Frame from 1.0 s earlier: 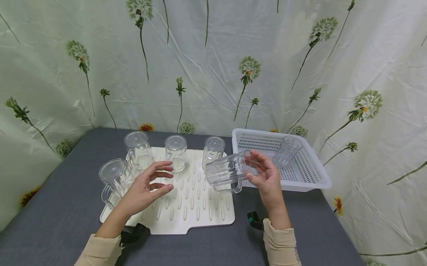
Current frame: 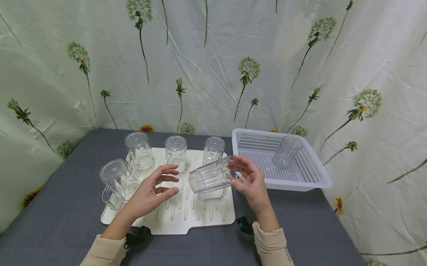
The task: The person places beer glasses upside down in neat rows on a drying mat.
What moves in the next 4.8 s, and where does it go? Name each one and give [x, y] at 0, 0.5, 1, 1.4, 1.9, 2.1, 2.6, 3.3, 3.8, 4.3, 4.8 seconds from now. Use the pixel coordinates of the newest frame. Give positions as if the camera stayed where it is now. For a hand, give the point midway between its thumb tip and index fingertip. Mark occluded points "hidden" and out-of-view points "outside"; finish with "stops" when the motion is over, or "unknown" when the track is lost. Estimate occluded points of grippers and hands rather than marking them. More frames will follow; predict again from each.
clear glass beer mug with handle: [213, 175] [207, 178] [202, 181] [199, 182] [196, 182] [195, 182] [193, 182] [190, 182] [188, 182] stops
left hand: [176, 179] [178, 181] [180, 181] [181, 183] [183, 183] [182, 184] [181, 182] [176, 180] [172, 178] stops
right hand: [229, 170] [224, 172] [219, 175] [217, 176] [214, 177] [214, 177] [213, 179] [211, 182] [208, 183] [206, 183] [208, 180]

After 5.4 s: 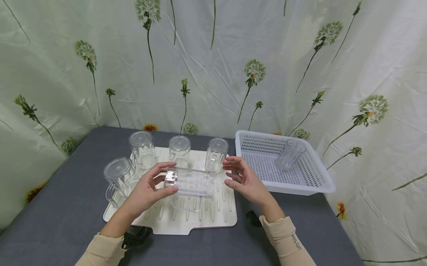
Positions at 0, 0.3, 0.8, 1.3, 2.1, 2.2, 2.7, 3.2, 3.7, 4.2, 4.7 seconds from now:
clear glass beer mug with handle: [190, 182] [190, 182] [189, 182] [188, 182] [187, 181] [186, 181] [183, 182] [178, 182] [174, 183] [172, 184] [170, 185]
right hand: [223, 172] [230, 166] [244, 157] [258, 149] [272, 144] [274, 144] [281, 142] [287, 141] [293, 140] stops

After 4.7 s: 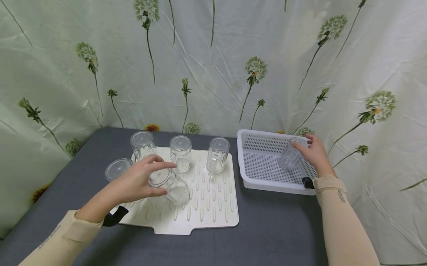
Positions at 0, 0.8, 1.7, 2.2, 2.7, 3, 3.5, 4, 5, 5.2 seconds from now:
clear glass beer mug with handle: [293, 154] [293, 154] [293, 154] [293, 154] [292, 155] [291, 155] [288, 154] [288, 153] [285, 146] [285, 146]
left hand: [169, 181] [171, 182] [170, 177] [170, 175] [168, 175] [167, 175] [165, 174] [163, 172] [161, 168] [162, 167]

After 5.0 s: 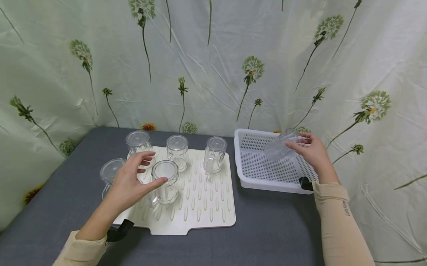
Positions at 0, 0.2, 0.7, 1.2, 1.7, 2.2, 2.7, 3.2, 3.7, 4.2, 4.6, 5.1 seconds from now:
clear glass beer mug with handle: [282, 146] [282, 145] [281, 145] [280, 145] [279, 145] [277, 150] [273, 154] [273, 155] [267, 156] [261, 157] [252, 158] [241, 162]
left hand: [158, 168] [158, 167] [160, 167] [161, 165] [166, 163] [172, 164] [180, 165] [185, 165] [189, 164] [191, 164] [195, 165] [196, 166]
right hand: [293, 137] [293, 137] [294, 137] [296, 137] [296, 140] [294, 148] [292, 155] [294, 157] [288, 159] [281, 160] [271, 162] [259, 165]

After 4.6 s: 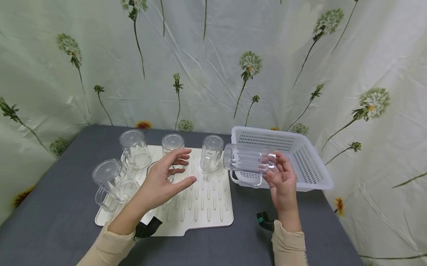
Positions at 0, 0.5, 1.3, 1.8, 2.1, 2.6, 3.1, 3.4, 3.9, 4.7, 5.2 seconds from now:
clear glass beer mug with handle: [250, 158] [238, 162] [231, 165] [223, 169] [219, 171] [215, 173] [215, 174] [213, 174] [211, 174] [214, 179] [215, 182]
left hand: [191, 166] [192, 167] [193, 168] [196, 170] [198, 171] [200, 172] [196, 170] [194, 169] [192, 169] [200, 173] [208, 176]
right hand: [269, 162] [257, 165] [252, 167] [243, 170] [239, 171] [236, 173] [234, 176] [230, 179] [227, 180] [239, 177] [248, 174]

